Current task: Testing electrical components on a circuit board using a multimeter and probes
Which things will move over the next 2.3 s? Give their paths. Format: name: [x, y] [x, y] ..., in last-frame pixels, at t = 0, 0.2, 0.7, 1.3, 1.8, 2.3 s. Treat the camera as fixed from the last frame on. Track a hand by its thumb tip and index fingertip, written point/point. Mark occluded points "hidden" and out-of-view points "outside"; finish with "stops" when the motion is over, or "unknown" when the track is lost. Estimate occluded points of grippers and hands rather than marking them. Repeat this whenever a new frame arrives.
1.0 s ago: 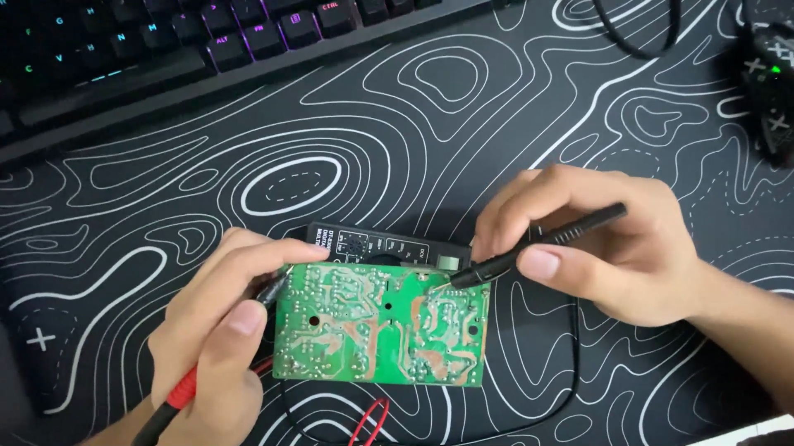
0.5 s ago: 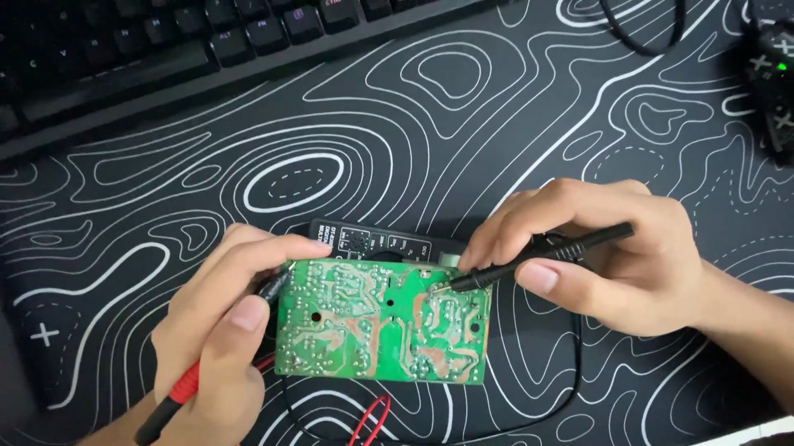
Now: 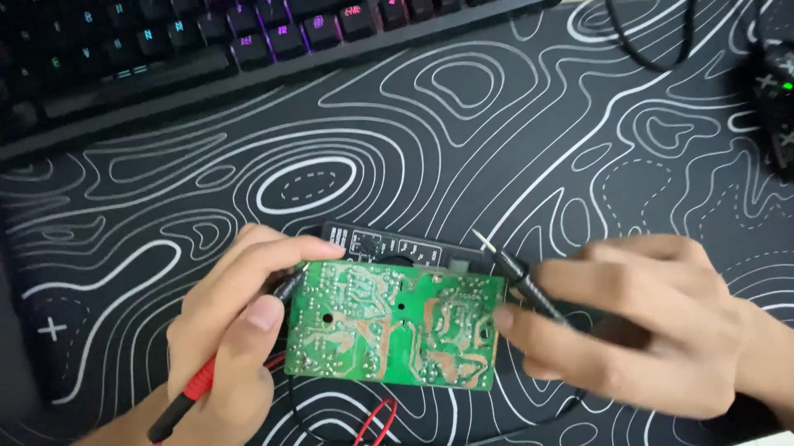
green circuit board: [393, 323] [393, 323] [393, 323] [391, 317] [421, 291] [428, 285]
black multimeter probe: [536, 294] [531, 283] [567, 350] [512, 249] [556, 202] [526, 239]
left hand: [260, 296]/[335, 255] [258, 292]/[335, 252] [256, 292]/[336, 252] [252, 293]/[331, 248] [252, 292]/[322, 234] [268, 287]/[332, 241]
right hand: [527, 346]/[516, 313] [513, 388]/[517, 300] [565, 360]/[525, 351] [480, 393]/[491, 257] [557, 335]/[516, 183] [567, 274]/[490, 236]

